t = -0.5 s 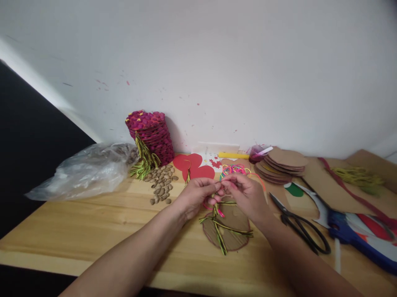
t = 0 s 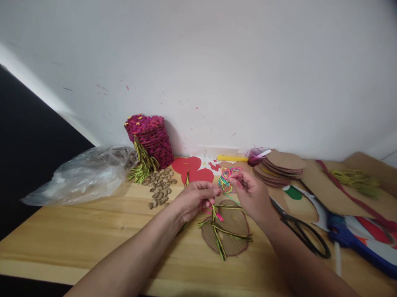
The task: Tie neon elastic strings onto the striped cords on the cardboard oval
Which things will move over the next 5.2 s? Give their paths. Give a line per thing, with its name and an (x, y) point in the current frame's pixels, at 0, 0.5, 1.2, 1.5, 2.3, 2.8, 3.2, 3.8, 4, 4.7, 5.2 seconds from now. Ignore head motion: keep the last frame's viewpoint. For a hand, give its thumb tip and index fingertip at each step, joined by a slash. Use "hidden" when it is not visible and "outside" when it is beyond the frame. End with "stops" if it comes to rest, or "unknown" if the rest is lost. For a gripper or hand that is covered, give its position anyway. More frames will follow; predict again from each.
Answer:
yellow and black striped cord bundle: (208, 199) (203, 201) (211, 192) (207, 194) (212, 192) (217, 196) (212, 192) (202, 190) (204, 191) (210, 194) (214, 197)
thin neon orange elastic string: (225, 184) (219, 186) hidden hidden hidden hidden hidden (211, 190) (212, 192) hidden hidden
left hand: (222, 190)/(220, 192) (219, 184)/(215, 185) (221, 190)/(223, 191) (223, 190)/(222, 191) (221, 187)/(217, 192) (223, 193)/(221, 189) (219, 181)/(213, 185) (201, 169)/(197, 176) (203, 171)/(199, 177) (214, 177)/(209, 181) (227, 190)/(221, 193)
right hand: (231, 179)/(229, 181) (226, 184)/(228, 186) (223, 182)/(224, 188) (223, 184)/(224, 189) (222, 188)/(220, 187) (224, 188)/(226, 192) (220, 189)/(223, 194) (218, 190)/(223, 196) (216, 197)/(220, 203) (218, 191)/(220, 191) (222, 183)/(223, 185)

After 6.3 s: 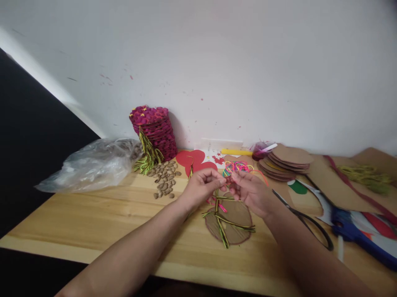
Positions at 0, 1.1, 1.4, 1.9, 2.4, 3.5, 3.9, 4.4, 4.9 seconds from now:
yellow and black striped cord bundle: (217, 188) (214, 193) (219, 188) (226, 186) (230, 185) (217, 192) (221, 194) (218, 190) (219, 189)
left hand: (228, 179)/(222, 182) (220, 171)/(222, 164) (226, 174)/(226, 182) (232, 184)/(231, 196) (231, 186)/(229, 198) (224, 173)/(224, 179) (224, 173)/(224, 180) (229, 184)/(234, 190) (226, 185)/(229, 196)
right hand: (229, 174)/(229, 180) (219, 182)/(216, 183) (229, 173)/(227, 179) (235, 171)/(233, 176) (250, 165)/(251, 167) (224, 179)/(225, 193) (223, 181)/(224, 186) (228, 177)/(229, 179) (229, 177)/(231, 182)

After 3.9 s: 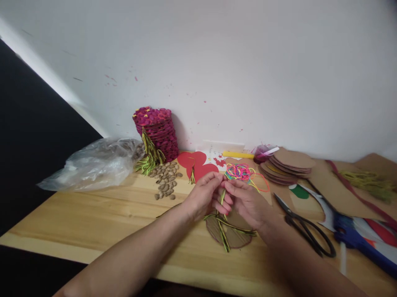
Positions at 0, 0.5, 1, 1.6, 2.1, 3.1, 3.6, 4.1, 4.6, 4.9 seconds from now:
yellow and black striped cord bundle: (223, 196) (220, 193) (221, 192) (231, 187) (221, 181) (222, 192) stops
left hand: (226, 176)/(226, 182) (231, 186)/(236, 193) (228, 188)/(231, 199) (230, 193)/(229, 201) (222, 174)/(224, 169) (228, 179)/(229, 190) (229, 189)/(233, 190) (229, 186)/(234, 190) (230, 191)/(234, 191) (229, 186)/(233, 189)
right hand: (225, 184)/(226, 189) (231, 180)/(231, 182) (231, 180)/(233, 185) (244, 172)/(247, 173) (234, 177)/(237, 179) (230, 181)/(232, 184) (232, 180)/(236, 183) stops

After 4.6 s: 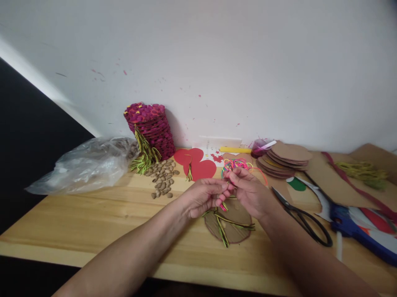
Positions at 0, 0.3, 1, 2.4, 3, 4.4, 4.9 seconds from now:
yellow and black striped cord bundle: (222, 190) (221, 189) (213, 180) (207, 173) (215, 176) (213, 178) (210, 180)
left hand: (228, 187)/(232, 187) (227, 181)/(231, 185) (213, 170)/(217, 168) (207, 164)/(208, 163) (213, 168)/(215, 168) (217, 169)/(216, 170) (217, 168)/(216, 170)
right hand: (230, 174)/(233, 177) (230, 174)/(233, 178) (227, 172)/(221, 173) (225, 185)/(225, 188) (220, 182)/(219, 183) (225, 178)/(227, 182) (221, 182)/(221, 183)

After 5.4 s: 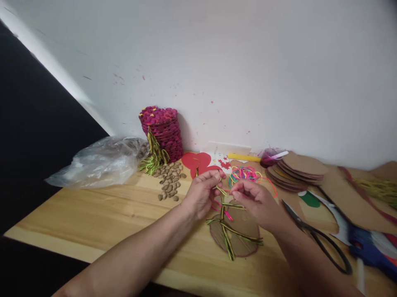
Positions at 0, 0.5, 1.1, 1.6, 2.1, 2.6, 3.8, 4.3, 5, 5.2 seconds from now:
yellow and black striped cord bundle: (216, 188) (210, 183) (214, 185) (213, 186) (215, 188) (224, 195) (237, 194) (225, 190) (217, 200) (216, 202)
thin neon orange elastic string: (227, 191) (229, 188) (235, 189) (230, 190) (235, 189) hidden hidden hidden hidden hidden
left hand: (224, 174)/(222, 175) (215, 166)/(213, 166) (222, 171)/(219, 173) (224, 173)/(222, 175) (226, 175)/(224, 177) (237, 190)/(238, 194) (239, 197)/(237, 207) (224, 173)/(227, 171) (237, 192)/(237, 188) (239, 194)/(239, 194)
right hand: (232, 192)/(234, 197) (242, 186)/(244, 190) (252, 182)/(255, 189) (246, 183)/(243, 192) (262, 173)/(267, 187) (230, 189)/(225, 190) (250, 177)/(250, 184) (242, 179)/(241, 185) (237, 183)/(237, 186) (236, 185)/(235, 188)

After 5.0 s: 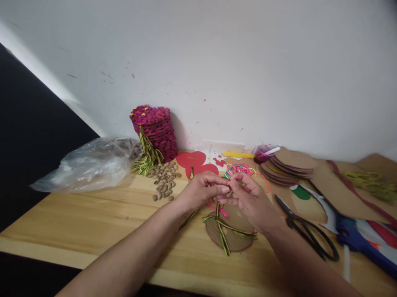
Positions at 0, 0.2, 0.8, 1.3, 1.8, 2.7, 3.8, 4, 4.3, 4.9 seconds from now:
yellow and black striped cord bundle: (211, 197) (210, 199) (217, 197) (222, 193) (222, 192) (221, 194) (222, 195) (219, 190) (215, 186) (211, 190)
left hand: (230, 189)/(231, 185) (232, 191)/(232, 191) (235, 191)/(231, 195) (231, 182)/(232, 192) (225, 176)/(230, 185) (236, 190)/(234, 186) (235, 190)/(232, 194) (230, 183)/(227, 187) (225, 178)/(222, 180) (222, 175)/(220, 179)
right hand: (230, 180)/(231, 183) (229, 182)/(229, 185) (234, 180)/(234, 186) (238, 177)/(240, 183) (238, 177)/(242, 182) (239, 174)/(241, 179) (238, 175)/(240, 179) (244, 169)/(235, 174) (248, 167)/(232, 172) (226, 190)/(226, 188)

